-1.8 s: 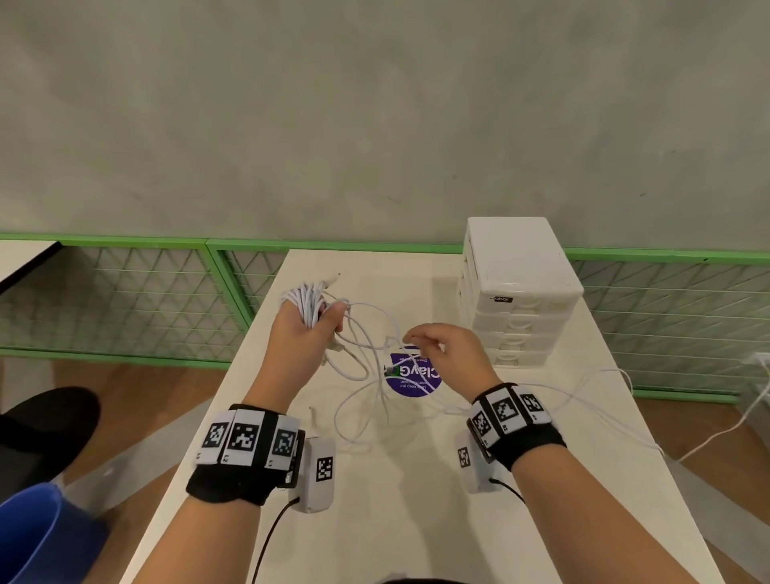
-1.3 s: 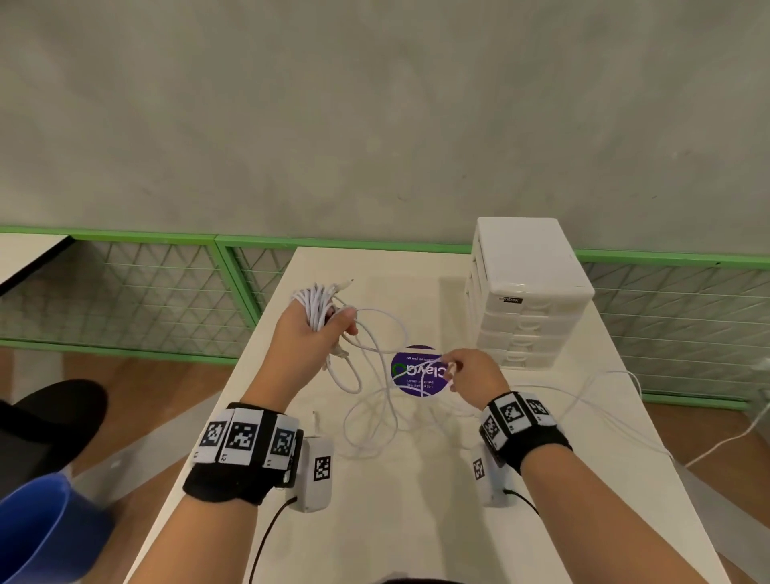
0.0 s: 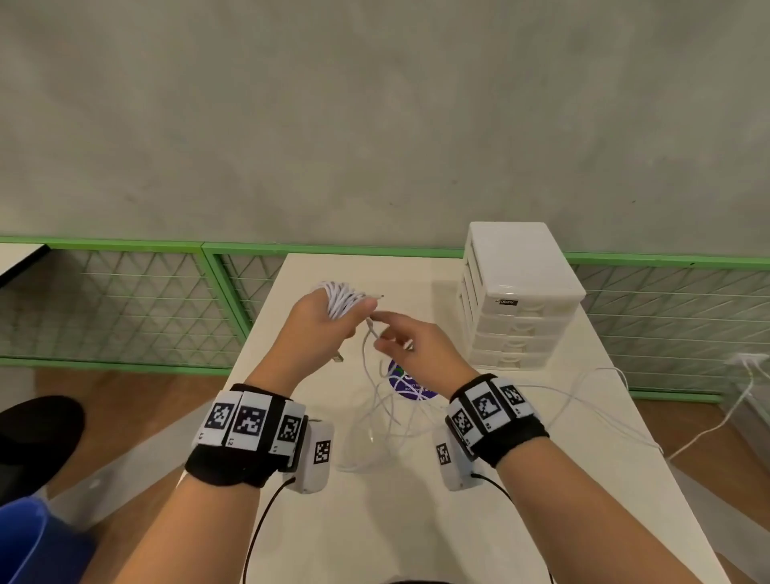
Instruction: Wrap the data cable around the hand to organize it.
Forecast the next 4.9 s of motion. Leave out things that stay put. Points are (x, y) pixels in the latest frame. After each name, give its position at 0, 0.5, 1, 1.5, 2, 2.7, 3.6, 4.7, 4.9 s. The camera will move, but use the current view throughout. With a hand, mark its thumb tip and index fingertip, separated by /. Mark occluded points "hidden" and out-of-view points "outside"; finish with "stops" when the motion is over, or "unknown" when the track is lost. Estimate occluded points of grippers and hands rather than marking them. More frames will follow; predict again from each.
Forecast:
white data cable bundle: (342, 300) (229, 292) (301, 295) (313, 303) (352, 251) (371, 307) (276, 225) (304, 233) (352, 299)
left hand: (369, 295)/(350, 317) (259, 279)/(248, 303) (330, 292)/(304, 317) (343, 302)/(329, 333) (331, 225)/(357, 256) (397, 306)/(378, 332) (304, 212)/(317, 234) (335, 225)/(343, 235) (383, 306)/(359, 334)
right hand: (374, 341)/(366, 317) (454, 372)/(459, 331) (365, 399)/(371, 321) (382, 313)/(370, 317) (363, 332)/(362, 331) (395, 300)/(399, 304) (351, 360)/(347, 366) (357, 372)/(363, 379) (369, 331)/(362, 338)

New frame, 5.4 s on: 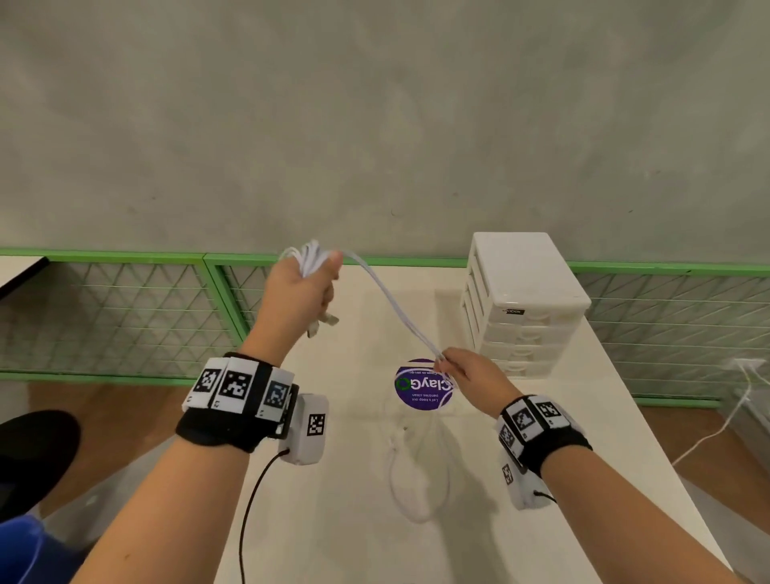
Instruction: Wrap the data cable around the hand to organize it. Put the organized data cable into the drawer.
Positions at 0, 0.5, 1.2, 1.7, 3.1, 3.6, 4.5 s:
white data cable bundle: (309, 259) (321, 256) (391, 320) (318, 254) (398, 316) (333, 261) (376, 282)
left hand: (335, 250)/(330, 277) (348, 248)/(343, 277) (394, 286)/(396, 340) (343, 238)/(350, 246) (412, 287)/(405, 334) (351, 241)/(369, 267) (386, 249)/(403, 279)
right hand: (444, 362)/(438, 375) (461, 344)/(458, 336) (423, 295)/(410, 283) (375, 374)/(360, 369) (428, 291)/(412, 294) (377, 385)/(373, 388) (405, 346)/(389, 339)

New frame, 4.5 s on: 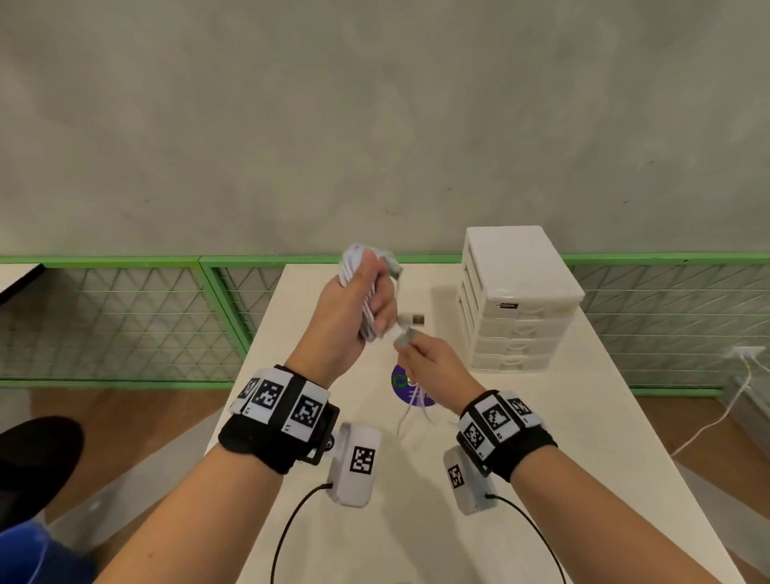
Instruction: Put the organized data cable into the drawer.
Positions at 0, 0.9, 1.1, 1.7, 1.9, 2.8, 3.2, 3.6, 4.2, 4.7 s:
white data cable bundle: (365, 279) (381, 341) (384, 336) (357, 290) (343, 295) (372, 358) (378, 394) (380, 426) (484, 405) (595, 387)
left hand: (372, 246)/(389, 276) (410, 359)/(389, 369) (402, 359)/(385, 362) (353, 263)/(360, 287) (363, 266)/(365, 291) (356, 290)/(414, 332) (367, 307)/(419, 382) (386, 333)/(422, 429) (499, 418)/(489, 386) (595, 365)/(592, 340)
right hand: (397, 343)/(380, 337) (391, 341)/(399, 316) (395, 321)/(373, 312) (392, 343)/(378, 340) (374, 366)/(368, 365) (358, 361)/(382, 336) (361, 372)/(361, 353) (369, 401)/(390, 392) (483, 354)/(506, 388) (587, 329)/(579, 340)

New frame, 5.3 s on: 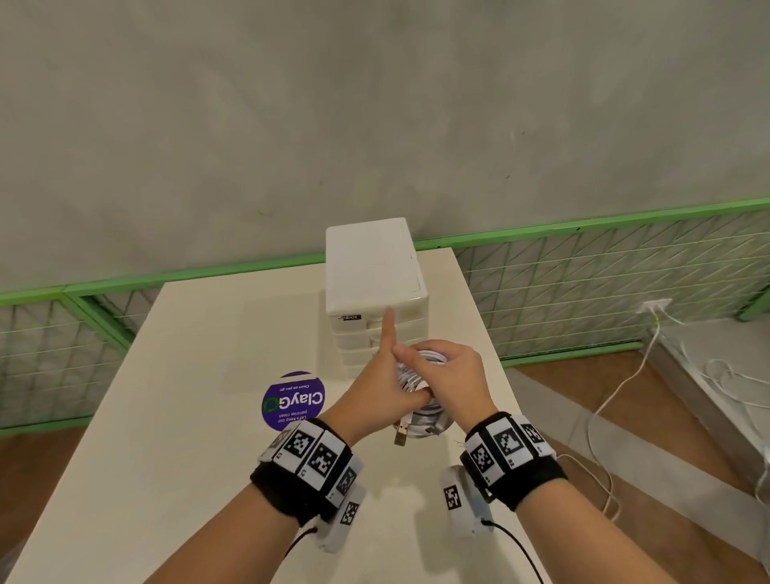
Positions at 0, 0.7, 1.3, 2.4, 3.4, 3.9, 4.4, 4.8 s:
white data cable bundle: (423, 394) (449, 349) (436, 326) (430, 334) (401, 379) (383, 387) (395, 388) (392, 391)
translucent white plastic drawer: (369, 369) (369, 369) (384, 367) (388, 398) (387, 406) stops
left hand: (434, 393)/(392, 305) (416, 333)/(416, 339) (391, 374)/(395, 372) (400, 424)/(404, 432) (370, 436)/(374, 443) (394, 404)/(376, 379) (405, 403)/(385, 382) (381, 391)/(373, 368)
right hand: (395, 346)/(400, 352) (417, 305)/(427, 290) (403, 311)/(405, 292) (404, 301)/(407, 283) (400, 341)/(404, 349) (395, 355)/(395, 367) (408, 381)/(403, 365) (402, 404)/(403, 388)

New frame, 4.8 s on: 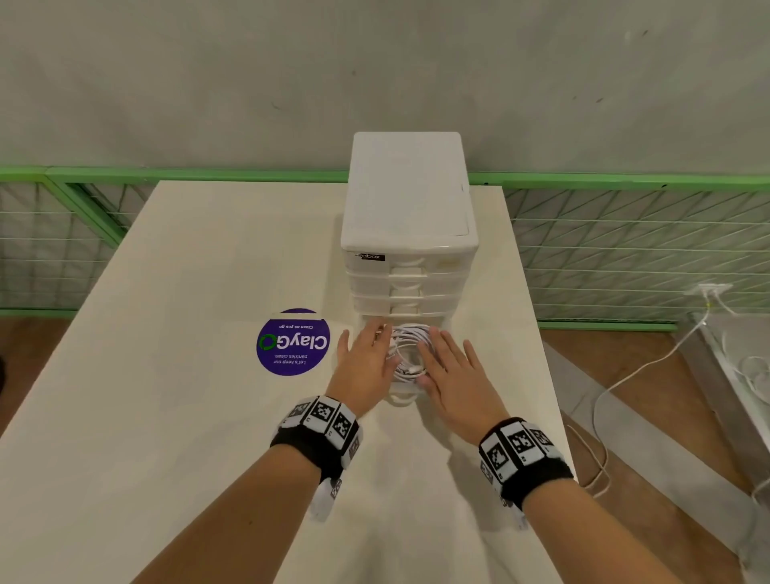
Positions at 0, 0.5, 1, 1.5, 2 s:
white data cable bundle: (409, 352) (408, 351) (402, 329) (403, 323) hidden
translucent white plastic drawer: (404, 370) (402, 363) (398, 341) (398, 330) (401, 329)
left hand: (396, 350)/(391, 321) (347, 212)/(333, 208) (385, 225)/(349, 195) stops
right hand: (421, 370)/(422, 349) (414, 385)/(410, 362) (435, 364)/(420, 333) (436, 363)/(423, 343) (422, 366)/(408, 359)

